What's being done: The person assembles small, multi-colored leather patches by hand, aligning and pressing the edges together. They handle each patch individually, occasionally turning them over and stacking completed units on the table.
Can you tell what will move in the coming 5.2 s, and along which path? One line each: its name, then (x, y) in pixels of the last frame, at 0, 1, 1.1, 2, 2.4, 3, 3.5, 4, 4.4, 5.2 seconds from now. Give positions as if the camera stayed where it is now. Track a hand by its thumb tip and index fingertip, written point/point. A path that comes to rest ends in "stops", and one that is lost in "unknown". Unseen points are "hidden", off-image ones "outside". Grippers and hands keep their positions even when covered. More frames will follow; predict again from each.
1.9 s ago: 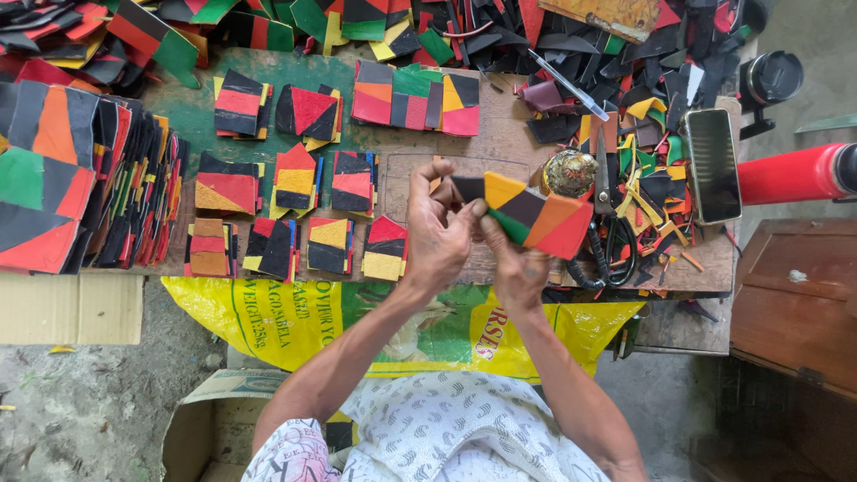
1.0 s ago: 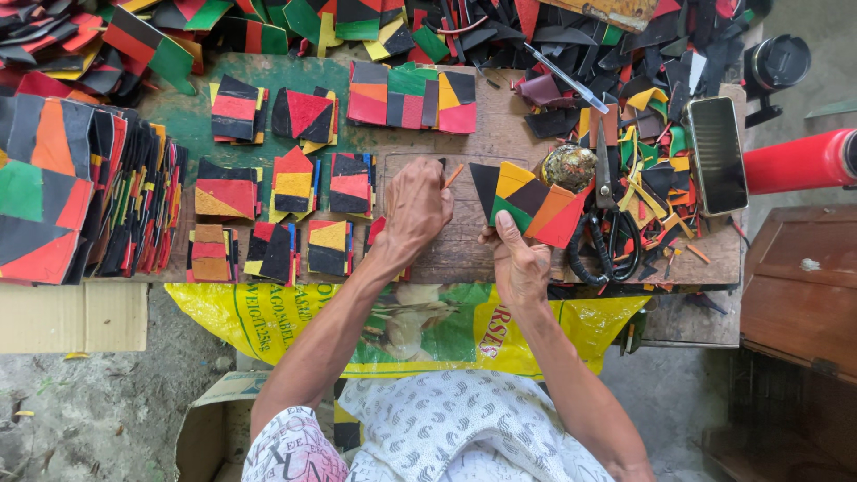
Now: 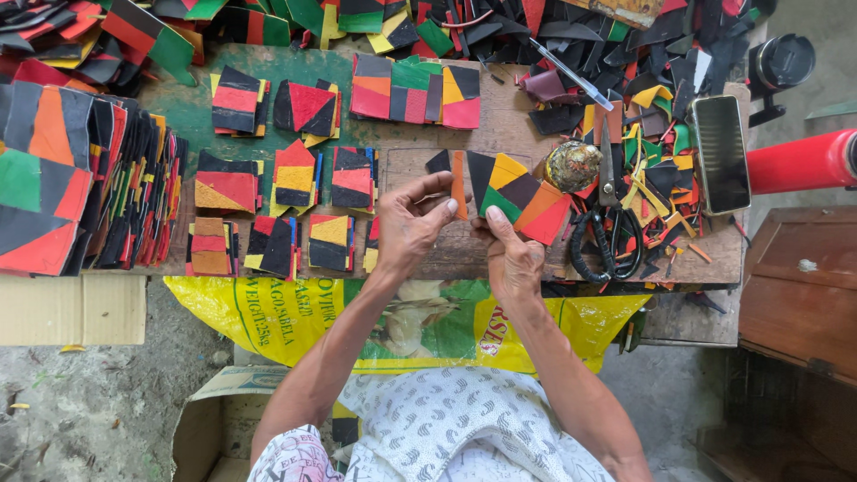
multicolored leather patchwork panel: (518, 195) (513, 197) (513, 197) (513, 197) (513, 198) (515, 199) (491, 184) (512, 229) (514, 233) (512, 239)
orange leather strip: (459, 183) (459, 179) (459, 179) (459, 179) (459, 180) (459, 179) (441, 161) (473, 187) (475, 195) (474, 207)
left hand: (455, 202)/(450, 175) (460, 206)/(447, 170) (459, 206)/(447, 170) (460, 206)/(450, 170) (461, 207)/(452, 171) (463, 207)/(451, 169) (450, 192)/(433, 159) (474, 220)/(466, 182) (465, 216)/(467, 183) (465, 229)/(471, 188)
right hand: (495, 214)/(499, 200) (491, 214)/(493, 198) (490, 213)/(491, 199) (490, 216)/(492, 199) (491, 215)/(490, 201) (487, 218)/(491, 203) (460, 278)/(450, 251) (491, 218)/(494, 153) (486, 217)/(489, 159) (487, 219)/(495, 185)

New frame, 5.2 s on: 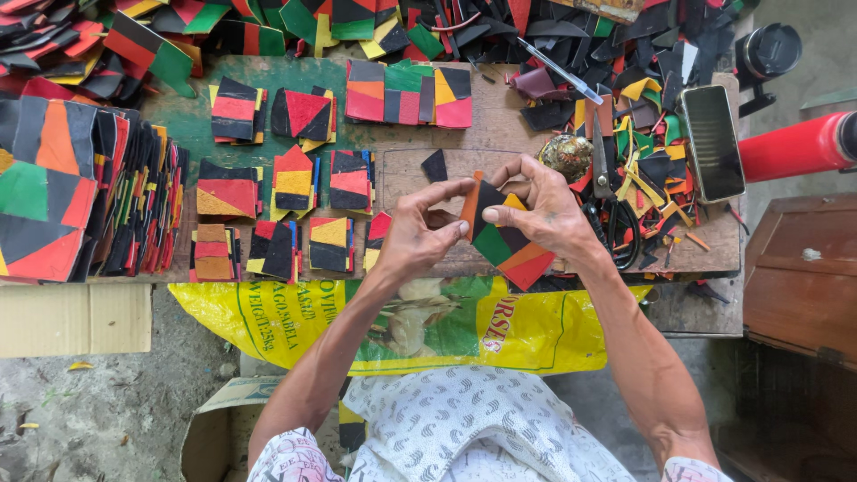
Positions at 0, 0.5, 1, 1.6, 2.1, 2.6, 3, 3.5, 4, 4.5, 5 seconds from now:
multicolored leather patchwork panel: (510, 236) (509, 240) (507, 241) (505, 243) (503, 245) (501, 247) (498, 248) (496, 251) (488, 257) (492, 250) (502, 243)
orange leather strip: (471, 206) (464, 208) (464, 209) (460, 220) (458, 223) (456, 226) (456, 227) (454, 229) (467, 204) (464, 210) (459, 204)
left hand: (463, 228)/(469, 188) (462, 212)/(461, 184) (461, 213)/(462, 186) (459, 210)/(458, 188) (462, 209)/(455, 183) (455, 205)/(445, 183) (454, 207)/(445, 186) (458, 206)/(447, 188) (463, 208)/(459, 200) (466, 219)/(455, 196) (462, 208)/(452, 179)
right hand: (484, 217)/(491, 183) (485, 213)/(491, 185) (481, 214)/(487, 189) (481, 212)/(484, 194) (477, 217)/(480, 196) (476, 212)/(478, 199) (476, 213)/(477, 200) (475, 214)/(475, 204) (471, 217)/(484, 186) (480, 210)/(499, 174) (527, 216)/(476, 191)

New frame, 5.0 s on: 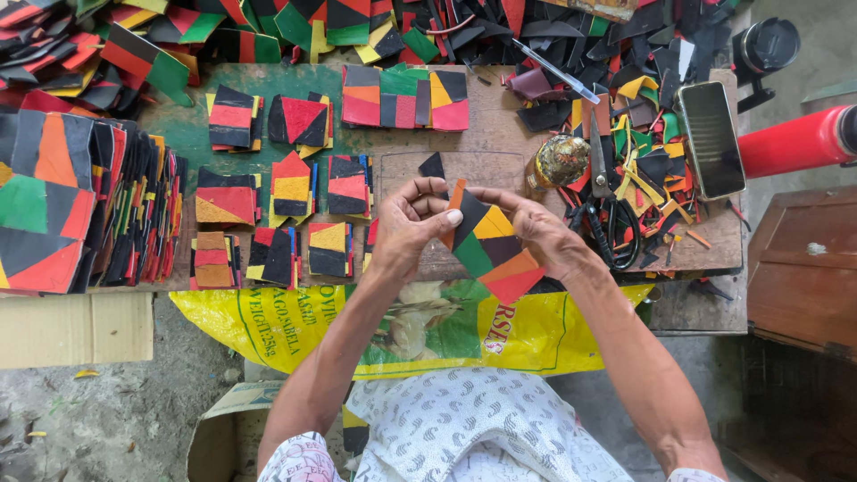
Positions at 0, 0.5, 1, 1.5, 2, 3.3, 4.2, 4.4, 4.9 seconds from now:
multicolored leather patchwork panel: (497, 246) (515, 237) (520, 241) (530, 236) (531, 238) (526, 241) (522, 244) stops
orange leather strip: (454, 209) (486, 199) (486, 209) (486, 212) (486, 215) (483, 218) stops
small black leather piece: (433, 166) (438, 169) (453, 198) (463, 209) stops
left hand: (456, 212)/(447, 184) (442, 187)/(428, 151) (433, 210)/(455, 197) (460, 226)/(460, 194) (460, 231)/(463, 198) (467, 229)/(464, 202) (469, 227)/(461, 202) stops
right hand: (520, 219)/(470, 195) (510, 217)/(505, 188) (500, 225)/(490, 202) (504, 225)/(497, 196) (503, 229)/(495, 200) (496, 236)/(490, 203) (487, 229)/(486, 197) stops

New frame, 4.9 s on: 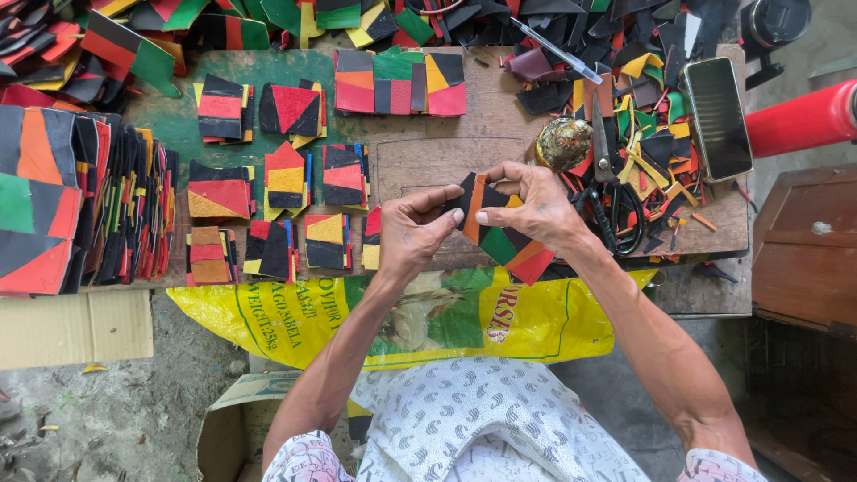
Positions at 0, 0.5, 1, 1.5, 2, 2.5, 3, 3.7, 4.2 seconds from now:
orange leather strip: (474, 210) (474, 217) (473, 219) (472, 226) stops
small black leather piece: (459, 202) (459, 213) (460, 215) (454, 226) (453, 226) (452, 226) (453, 227) (460, 235) (455, 227)
right hand: (477, 220)/(477, 187) (477, 224)/(477, 191) (478, 223)/(479, 189) (473, 218)/(474, 193) (473, 209)/(476, 179) (473, 203)/(477, 169) (473, 204)/(475, 164) (476, 208)/(474, 158) (474, 218)/(475, 159)

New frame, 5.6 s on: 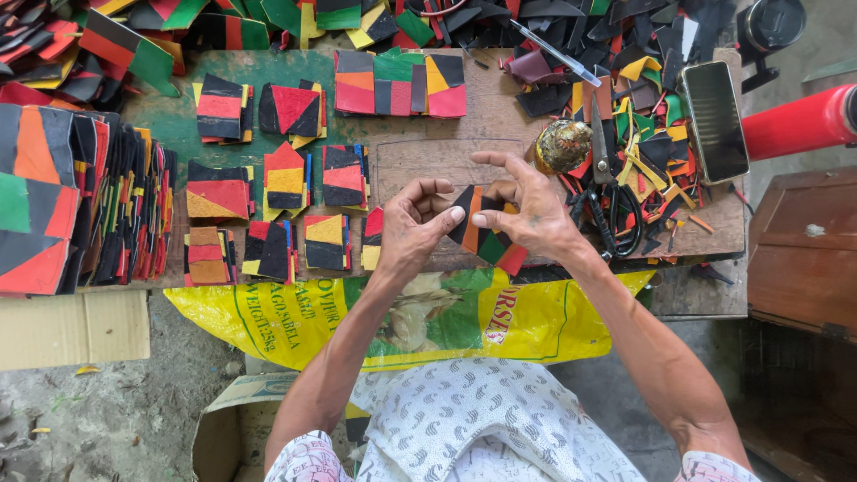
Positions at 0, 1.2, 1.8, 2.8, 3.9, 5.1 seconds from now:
multicolored leather patchwork panel: (501, 241) (503, 190) (503, 196) (14, 137) outside outside
orange leather strip: (471, 222) (447, 189) (444, 195) (23, 224) outside outside
small black leather piece: (458, 220) (430, 181) (429, 199) outside outside outside
red, black and yellow striped leather patch: (372, 241) (372, 241) (372, 241) (372, 241) (372, 241) (460, 236)
left hand: (459, 211)/(449, 189) (442, 195)/(431, 191) (439, 216)/(431, 182) (11, 237)/outside (347, 248)/(341, 215) (380, 266)/(391, 239)
right hand: (474, 224)/(477, 156) (479, 246)/(468, 224) (452, 214)/(453, 214) (448, 230)/(455, 184) (415, 261)/(408, 241) (453, 261)/(448, 234)

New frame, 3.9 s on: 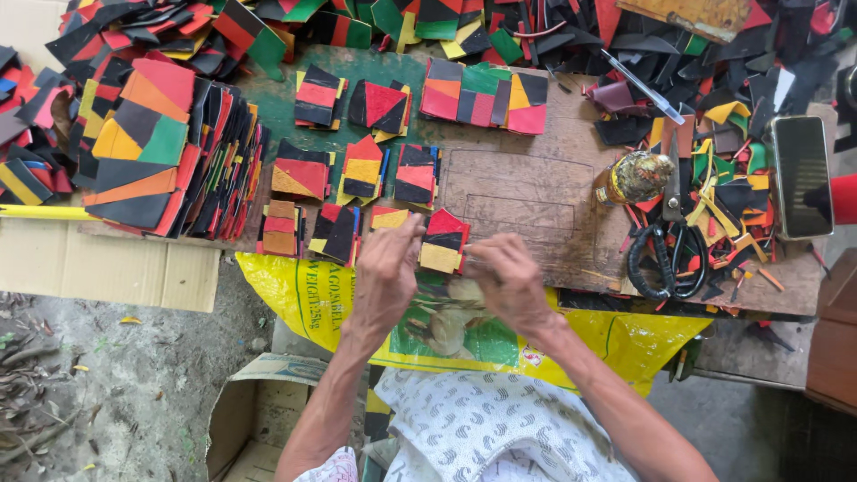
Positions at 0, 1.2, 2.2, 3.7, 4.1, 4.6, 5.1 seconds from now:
red, black and yellow striped leather patch: (442, 241) (521, 254) (487, 274) (543, 225) (542, 225) (540, 225) (546, 231)
green, red and black leather patch: hidden (454, 242) (444, 206) (491, 225) stops
left hand: (416, 244)/(419, 212) (437, 268)/(453, 244) (448, 208)/(431, 170) (501, 246)/(494, 210) (501, 246)/(495, 211) (502, 244)/(494, 209) (508, 245)/(501, 206)
right hand: (472, 270)/(470, 249) (507, 278)/(506, 251) (476, 300)/(469, 269) (527, 239)/(531, 216) (527, 240)/(532, 214) (519, 250)/(529, 215) (517, 252)/(553, 196)

